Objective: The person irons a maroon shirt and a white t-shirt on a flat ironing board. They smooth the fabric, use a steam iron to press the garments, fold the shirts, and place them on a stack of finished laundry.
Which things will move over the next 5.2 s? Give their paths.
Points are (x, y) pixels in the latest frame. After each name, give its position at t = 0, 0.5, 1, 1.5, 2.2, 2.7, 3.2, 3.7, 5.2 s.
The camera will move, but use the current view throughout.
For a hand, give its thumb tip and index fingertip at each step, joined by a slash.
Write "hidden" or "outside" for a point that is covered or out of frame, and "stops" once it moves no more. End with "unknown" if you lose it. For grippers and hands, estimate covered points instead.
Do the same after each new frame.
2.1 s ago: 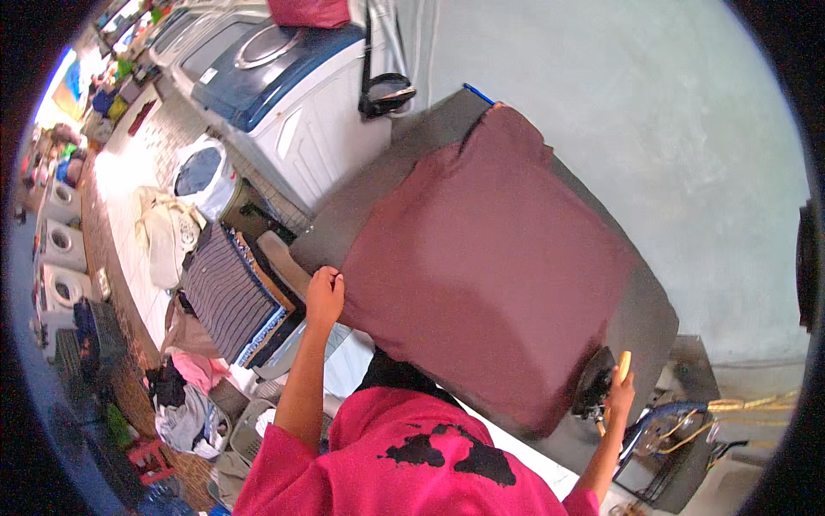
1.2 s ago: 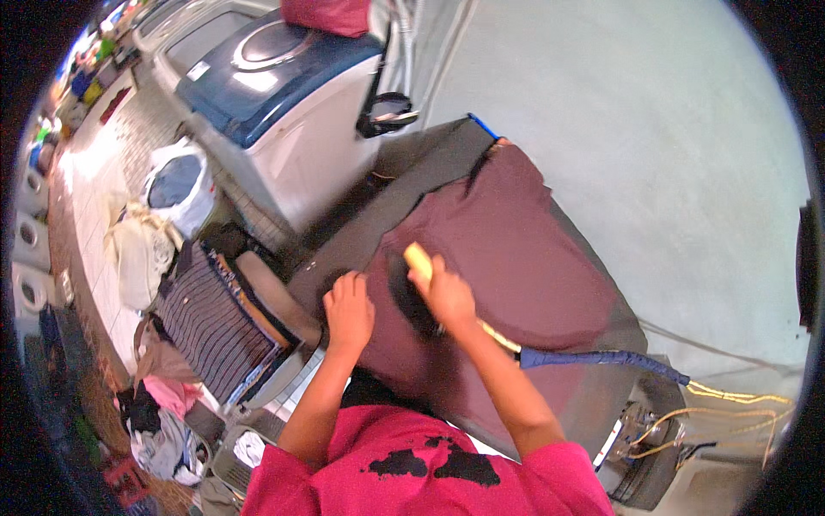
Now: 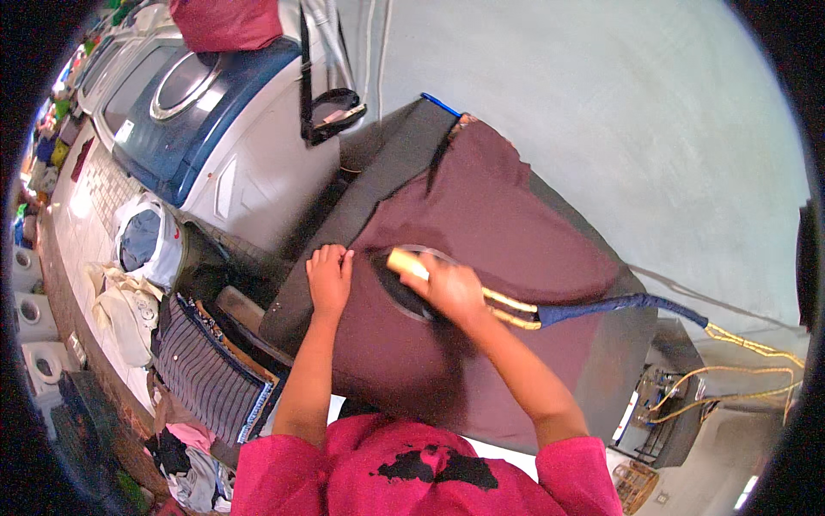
maroon t-shirt: (477, 284) (477, 284) (477, 284) (477, 284) (477, 284) (472, 303) (454, 313) (474, 321) (457, 319)
black steam iron with yellow handle: (423, 284) (468, 316) (508, 346) (490, 401) (544, 365) (598, 371) (598, 370) (598, 370) (599, 377)
left hand: (351, 253)/(344, 254) (358, 255)/(350, 253) (378, 271)/(366, 251) (394, 316)/(391, 285) (340, 305)/(331, 279) (312, 316)/(298, 317) (294, 355)/(284, 357) (346, 245)/(336, 231) (340, 243)/(336, 232)
right hand: (405, 280)/(430, 263) (464, 298)/(484, 285) (522, 349)/(533, 336) (489, 402)/(509, 399) (559, 359)/(572, 362) (586, 395)/(601, 394) (532, 458)/(528, 459) (577, 366)/(577, 361) (612, 368)/(624, 368)

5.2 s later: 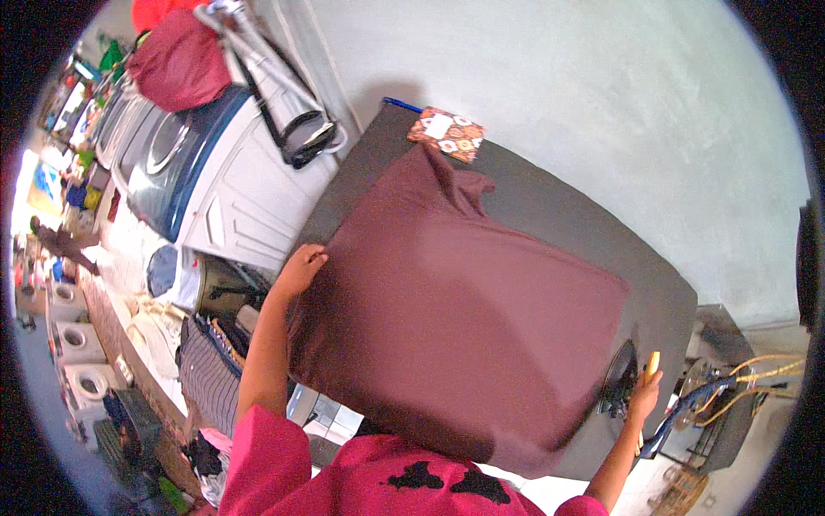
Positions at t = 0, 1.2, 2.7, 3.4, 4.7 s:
maroon t-shirt: (451, 322) (451, 322) (456, 324) (455, 304) (482, 317)
black steam iron with yellow handle: (628, 383) (412, 280) (643, 357) stops
left hand: (322, 257)/(319, 247) (321, 264)/(314, 265) (321, 424)/(316, 413) (284, 277)/(300, 278) (289, 332)/(280, 326)
right hand: (643, 372)/(658, 370) (396, 265)/(421, 251) (570, 440)/(596, 429) (620, 388)/(593, 385) (581, 408)/(589, 412)

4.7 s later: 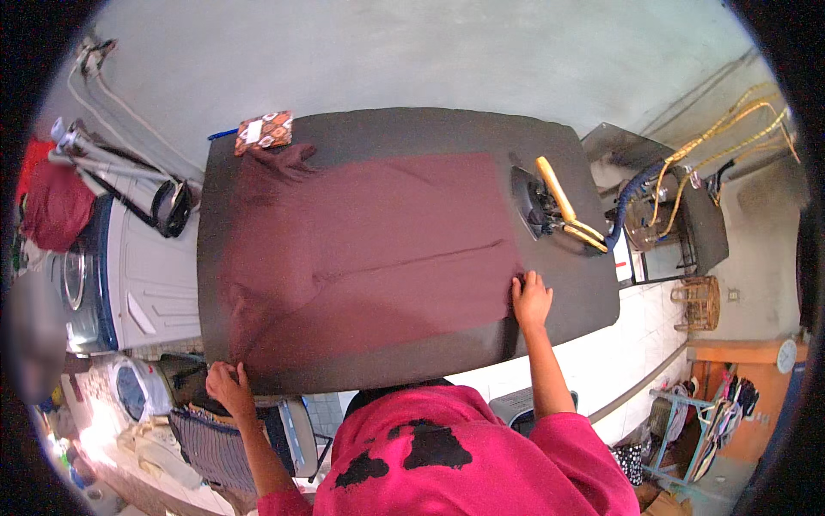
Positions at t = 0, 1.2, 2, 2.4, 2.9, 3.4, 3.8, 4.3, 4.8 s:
maroon t-shirt: (367, 252) (340, 260) (340, 260) (340, 260) (340, 260) (332, 258) (342, 257) (342, 257) (364, 253)
black steam iron with yellow handle: (540, 201) (470, 278) (277, 349) (433, 308) (551, 275) (557, 265) stops
left hand: (236, 364)/(227, 364) (250, 376)/(249, 374) (250, 358)/(233, 352) (267, 343)/(244, 329) (259, 356)/(240, 339) (283, 294)/(301, 295) (242, 285)/(257, 288) (231, 251)/(224, 245) (243, 201)/(239, 202)
right hand: (517, 276)/(528, 276) (473, 264)/(489, 250) (265, 350)/(273, 327) (435, 292)/(460, 286) (555, 250)/(573, 252) (314, 245)/(321, 238) (338, 331)/(313, 317) (444, 215)/(437, 201) (487, 162)/(485, 155)

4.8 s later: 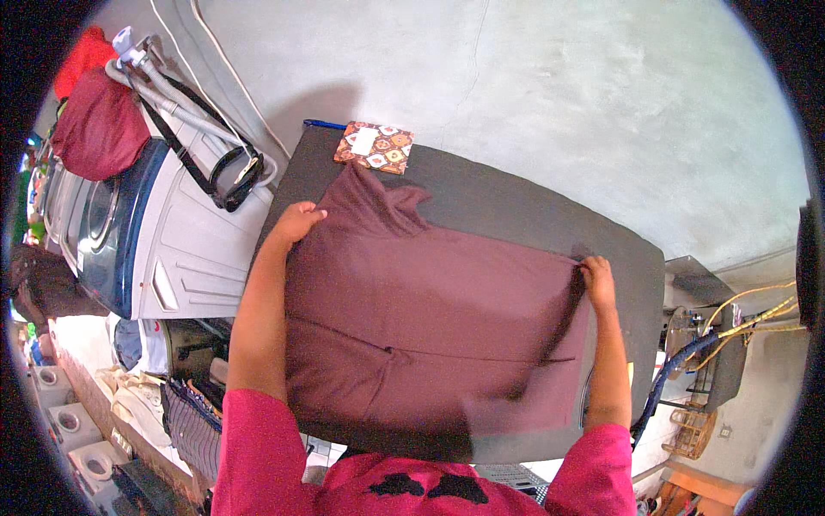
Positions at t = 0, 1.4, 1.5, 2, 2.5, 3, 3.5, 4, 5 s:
maroon t-shirt: (432, 316) (423, 341) (426, 342) (435, 351) (431, 355) stops
left hand: (323, 216)/(316, 212) (307, 380)/(304, 374) (300, 381)/(299, 375) (299, 388)/(295, 384) (284, 295)/(280, 290) (284, 287)/(276, 292) (338, 338)/(339, 328) (399, 406)/(404, 399) (313, 398)/(304, 382)
right hand: (583, 269)/(584, 262) (405, 368)/(399, 352) (409, 367)/(402, 353) (400, 389)/(396, 369) (447, 382)/(449, 364) (533, 386)/(539, 374) (564, 403)/(568, 392) (566, 412)/(568, 404) (624, 362)/(637, 357)

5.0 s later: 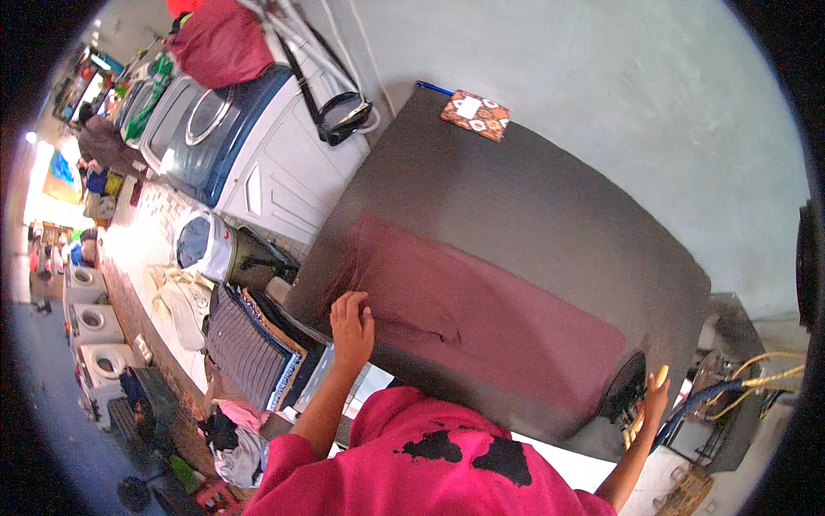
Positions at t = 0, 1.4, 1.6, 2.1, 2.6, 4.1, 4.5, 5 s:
maroon t-shirt: (477, 316) (477, 316) (477, 316) (474, 320) (436, 295) (474, 295) (471, 305) (471, 305)
black steam iron with yellow handle: (635, 392) (614, 373) (630, 380) stops
left hand: (370, 312)/(368, 294) (370, 239)/(368, 215) (408, 287)/(411, 255) (441, 353)/(446, 323) (363, 259)/(376, 260) (369, 245)/(401, 241) (443, 286)/(440, 257) (455, 407)/(467, 389)
right hand: (654, 372)/(667, 373) (636, 353)/(644, 366) (650, 366)/(662, 371) (592, 376)/(602, 377) (364, 331)/(373, 300) (498, 417)/(482, 395) (523, 353)/(548, 330) (650, 366)/(666, 366)

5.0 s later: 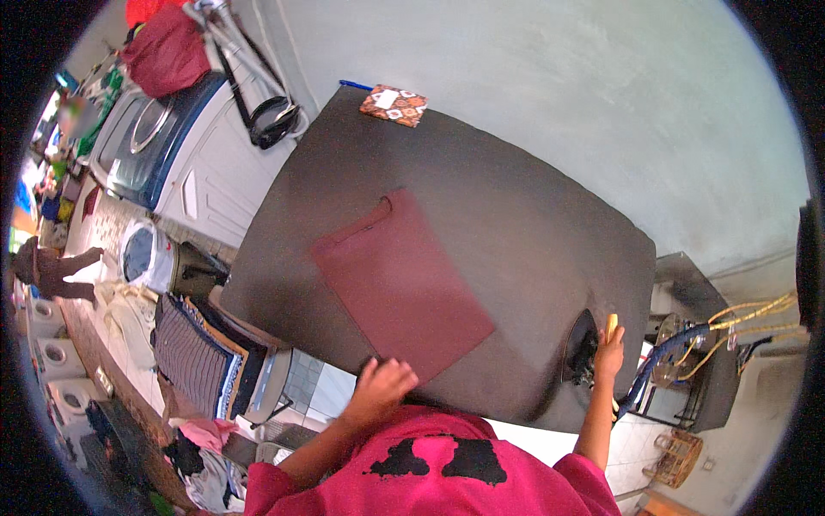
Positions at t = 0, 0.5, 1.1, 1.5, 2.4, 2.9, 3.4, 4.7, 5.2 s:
maroon t-shirt: (400, 290) (400, 290) (400, 290) (400, 290) (400, 290) (412, 285) (208, 343) (197, 352) (195, 353)
black steam iron with yellow handle: (589, 348) (421, 314) (386, 307) (424, 237) (555, 325) (555, 325) (555, 325) hidden hidden
left hand: (400, 393)/(408, 372) (317, 248)/(317, 248) (344, 257)/(330, 241) (374, 269)/(358, 241) (381, 341)/(365, 327) (383, 330)/(370, 302) (186, 392)/(178, 369) (218, 414)/(217, 411) (231, 406)/(227, 406)
right hand: (602, 331)/(619, 329) (424, 294)/(448, 278) (395, 284)/(418, 272) (435, 211)/(458, 213) (516, 288)/(530, 265) (446, 279)/(443, 259) (204, 326)/(202, 301) (236, 347)/(224, 328) (249, 337)/(240, 327)

